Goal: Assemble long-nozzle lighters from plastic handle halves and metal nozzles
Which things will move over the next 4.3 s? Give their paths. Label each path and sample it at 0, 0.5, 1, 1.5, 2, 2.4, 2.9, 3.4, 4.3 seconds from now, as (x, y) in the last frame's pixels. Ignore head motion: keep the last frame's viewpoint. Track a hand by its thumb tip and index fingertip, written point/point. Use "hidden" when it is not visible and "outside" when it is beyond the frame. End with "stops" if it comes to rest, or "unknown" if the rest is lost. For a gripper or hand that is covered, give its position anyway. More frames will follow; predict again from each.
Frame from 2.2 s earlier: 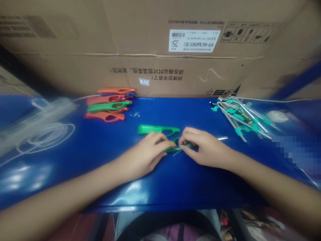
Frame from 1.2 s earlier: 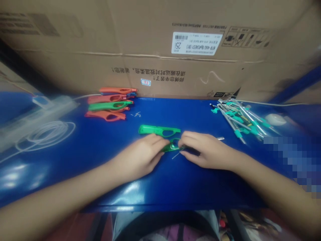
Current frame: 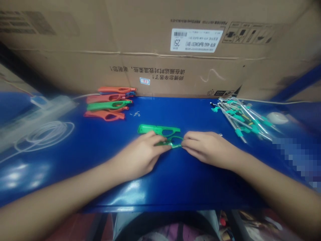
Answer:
metal nozzle with teal collar: (220, 135) (214, 137) (209, 139) (204, 141) (204, 141) (203, 141) (202, 141) (202, 141) hidden
small teal trigger piece: (215, 110) (215, 110) (215, 110) (209, 113) (205, 115) (202, 116) (198, 120) (199, 128) (176, 140)
right hand: (186, 148)/(184, 149) (187, 147)/(184, 149) (187, 143)/(185, 144) (210, 117)/(208, 108) (209, 117)/(209, 109) (206, 121)/(199, 112) (200, 120)/(197, 122) (192, 121)/(199, 124) (183, 141)/(183, 143)

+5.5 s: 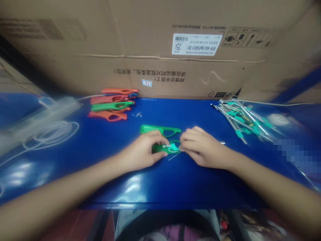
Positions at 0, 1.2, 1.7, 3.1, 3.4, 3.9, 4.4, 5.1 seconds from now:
green handle half (base shell): (166, 149) (170, 146) (171, 146) (174, 146) (174, 145) (166, 148) (165, 147) (169, 147)
metal nozzle with teal collar: (222, 143) (223, 143) hidden hidden (192, 144) (203, 141) (204, 141) (209, 143)
small translucent gas tank: hidden hidden hidden hidden hidden hidden (241, 108) (230, 109)
left hand: (167, 154)/(170, 147) (164, 154)/(176, 145) (166, 154)/(176, 147) (167, 154)/(174, 150) (167, 154)/(174, 151) (162, 153)/(169, 144) (158, 153)/(165, 144) (162, 152)/(168, 147)
right hand: (184, 148)/(184, 153) (188, 151)/(182, 151) (187, 156)/(183, 155) (189, 151)/(186, 154) (195, 134)/(191, 135) (233, 117)/(232, 111) (236, 110)/(232, 110) (221, 111)/(223, 110)

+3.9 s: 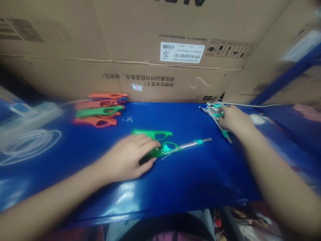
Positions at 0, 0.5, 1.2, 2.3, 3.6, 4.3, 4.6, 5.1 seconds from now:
green handle half (base shell): (158, 152) (157, 152) (160, 151) (165, 152) stops
metal nozzle with teal collar: (193, 143) (194, 143) (198, 144) (215, 147) stops
small translucent gas tank: hidden (225, 110) (216, 112) (153, 140) (156, 147) stops
left hand: (154, 158)/(161, 149) (150, 158)/(157, 149) (154, 157)/(160, 151) (159, 145)/(161, 147) (161, 151)/(165, 148) (161, 153)/(166, 150) stops
right hand: (219, 118)/(218, 113) (221, 112)/(218, 112) (209, 113)/(210, 113) (173, 156)/(173, 156) (170, 149)/(171, 150) stops

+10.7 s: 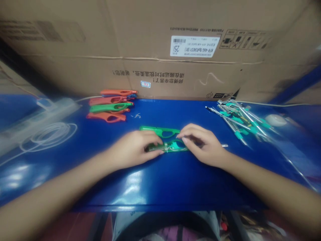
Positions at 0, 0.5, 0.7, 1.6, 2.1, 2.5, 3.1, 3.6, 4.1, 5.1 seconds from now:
green handle half (cover shell): (160, 131) (160, 131) (160, 131) (160, 131) (160, 131) (161, 133) (168, 130) (170, 138) (170, 143) (169, 143)
metal nozzle with teal collar: (224, 145) (222, 145) (222, 146) (221, 139) (225, 142) hidden hidden hidden hidden (225, 142)
left hand: (162, 152)/(164, 148) (161, 152)/(161, 152) (160, 152)/(161, 151) (160, 150)/(161, 149) (161, 150)/(163, 146) (155, 139)/(160, 134) (155, 133)/(159, 129) (161, 145)/(165, 136) (160, 151)/(165, 144) (160, 150)/(163, 143)
right hand: (184, 141)/(176, 140) (180, 161)/(165, 149) (180, 154)/(169, 148) (182, 145)/(178, 145) (184, 139)/(176, 139) (193, 135)/(177, 134) (184, 137)/(179, 125) (182, 144)/(182, 135) (182, 149)/(179, 140) (180, 150)/(178, 141)

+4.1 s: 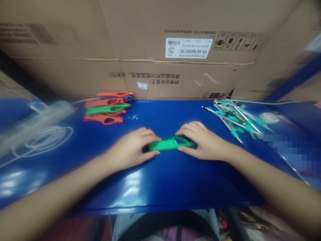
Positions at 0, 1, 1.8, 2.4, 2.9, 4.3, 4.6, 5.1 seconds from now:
green handle half (base shell): (167, 149) (167, 148) (167, 145) (167, 143) (167, 145) (166, 146) (162, 138) (159, 139)
green handle half (cover shell): (167, 143) (167, 143) (167, 141) (167, 140) (167, 142) (166, 143) (161, 135) (159, 136)
metal nozzle with teal collar: hidden (221, 141) (221, 140) (224, 138) (219, 137) (229, 137) (193, 131) (185, 133)
left hand: (158, 152)/(163, 144) (157, 151)/(161, 144) (156, 149)/(160, 142) (159, 146)/(159, 143) (163, 149)/(159, 149) (161, 152)/(163, 146) (156, 145)/(156, 136) (155, 145)/(155, 138)
right hand: (180, 149)/(177, 140) (178, 150)/(176, 141) (180, 146)/(175, 140) (180, 143)/(180, 142) (177, 147)/(176, 144) (184, 146)/(186, 146) (190, 137)/(188, 125) (188, 134)/(185, 132)

